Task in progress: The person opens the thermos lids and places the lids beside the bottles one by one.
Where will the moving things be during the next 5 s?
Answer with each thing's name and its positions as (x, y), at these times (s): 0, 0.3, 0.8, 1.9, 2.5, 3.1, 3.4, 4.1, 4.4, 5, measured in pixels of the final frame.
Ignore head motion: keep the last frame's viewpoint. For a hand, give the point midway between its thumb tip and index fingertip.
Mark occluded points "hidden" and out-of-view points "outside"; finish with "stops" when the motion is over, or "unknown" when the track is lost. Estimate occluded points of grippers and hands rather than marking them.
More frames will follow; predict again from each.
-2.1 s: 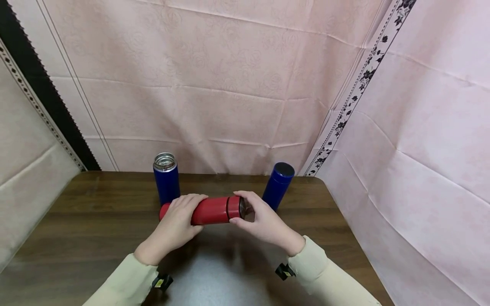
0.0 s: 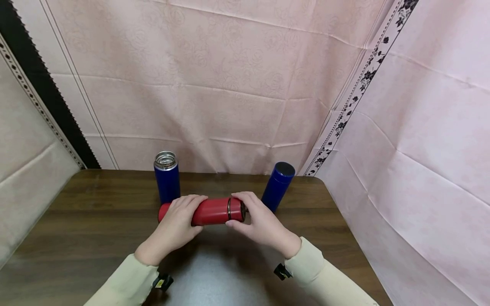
red thermos bottle: (194, 212) (195, 213) (195, 213) (192, 216) (192, 209) (208, 189) (217, 181) (216, 180) stops
red thermos lid: (237, 209) (239, 211) (238, 216) (239, 218) (245, 211) (244, 213) (239, 216) (234, 218) (231, 220) (228, 218)
left hand: (204, 213) (204, 214) (205, 215) (202, 217) (197, 211) (211, 191) (216, 181) stops
right hand: (228, 209) (231, 209) (228, 217) (229, 217) (235, 210) (234, 212) (232, 213) (228, 216) (225, 217) (224, 219)

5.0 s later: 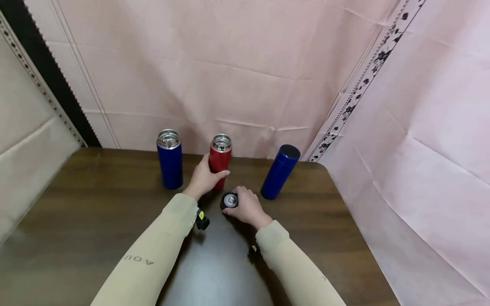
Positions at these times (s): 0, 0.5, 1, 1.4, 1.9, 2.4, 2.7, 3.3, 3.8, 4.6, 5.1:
slim blue thermos bottle: (278, 175) (278, 175) (278, 175) (278, 175) (278, 175) (278, 175) (278, 175) (278, 175) (278, 179) (276, 191) (260, 197)
small blue thermos lid: (289, 154) (289, 154) (289, 154) (289, 154) (289, 154) (289, 154) (289, 154) (289, 154) (289, 159) (292, 169) (287, 175)
left hand: (220, 162) (219, 163) (219, 164) (218, 163) (214, 165) (228, 175) (243, 178) (267, 177) (274, 181) (277, 191) (266, 196)
right hand: (226, 203) (226, 204) (226, 204) (226, 202) (247, 202) (271, 197) (286, 184) (292, 162) (286, 161) (287, 171) (285, 176)

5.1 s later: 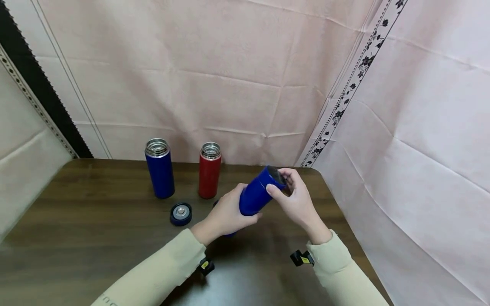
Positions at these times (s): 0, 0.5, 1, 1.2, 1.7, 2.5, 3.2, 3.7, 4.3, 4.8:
slim blue thermos bottle: (249, 202) (220, 203) (221, 204) (219, 203) (217, 201) (212, 197) (221, 205) (219, 208) (218, 209) (209, 203)
small blue thermos lid: (273, 179) (260, 193) (262, 195) (259, 194) (257, 191) (253, 186) (254, 192) (253, 196) stops
left hand: (255, 201) (233, 202) (234, 204) (233, 204) (231, 202) (226, 198) (229, 205) (226, 211) (225, 210) (221, 202)
right hand: (272, 181) (256, 187) (255, 193) (253, 192) (251, 189) (246, 185) (245, 192) (245, 198) (243, 196) (243, 192)

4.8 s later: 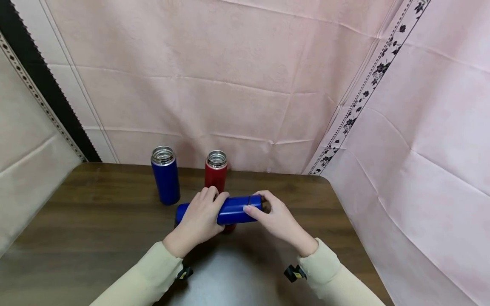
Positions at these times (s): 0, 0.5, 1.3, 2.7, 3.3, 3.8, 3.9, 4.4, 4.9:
right hand: (248, 203) (249, 204) (249, 208) (251, 206) (251, 210) (250, 213) (251, 215) (251, 216) (251, 211)

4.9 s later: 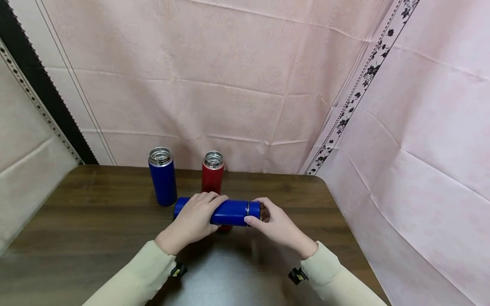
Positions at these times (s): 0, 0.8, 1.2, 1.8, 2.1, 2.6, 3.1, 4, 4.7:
slim blue thermos bottle: (212, 211) (211, 213) (212, 214) (213, 216) (213, 215) (213, 215) (214, 215) (213, 212) (238, 198)
small blue thermos lid: (255, 212) (252, 214) (254, 212) (256, 214) (255, 213) (254, 214) (256, 218) (267, 217) (275, 215)
left hand: (224, 213) (223, 214) (224, 215) (225, 217) (225, 216) (225, 216) (225, 217) (221, 213) (243, 197)
right hand: (248, 210) (246, 214) (249, 205) (249, 212) (249, 213) (249, 213) (247, 215) (254, 217) (266, 213)

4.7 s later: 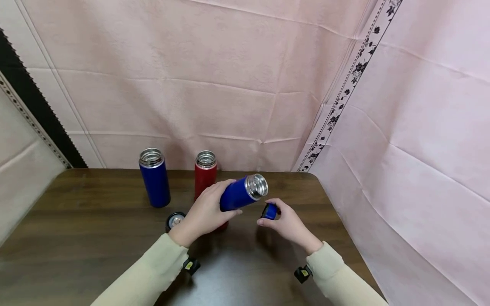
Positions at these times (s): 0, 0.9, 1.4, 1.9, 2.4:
slim blue thermos bottle: (231, 197) (241, 180) (243, 180) (248, 178) (247, 178)
small blue thermos lid: (269, 212) (265, 215) (258, 214) stops
left hand: (237, 196) (242, 178) (243, 176) (247, 176) (247, 177)

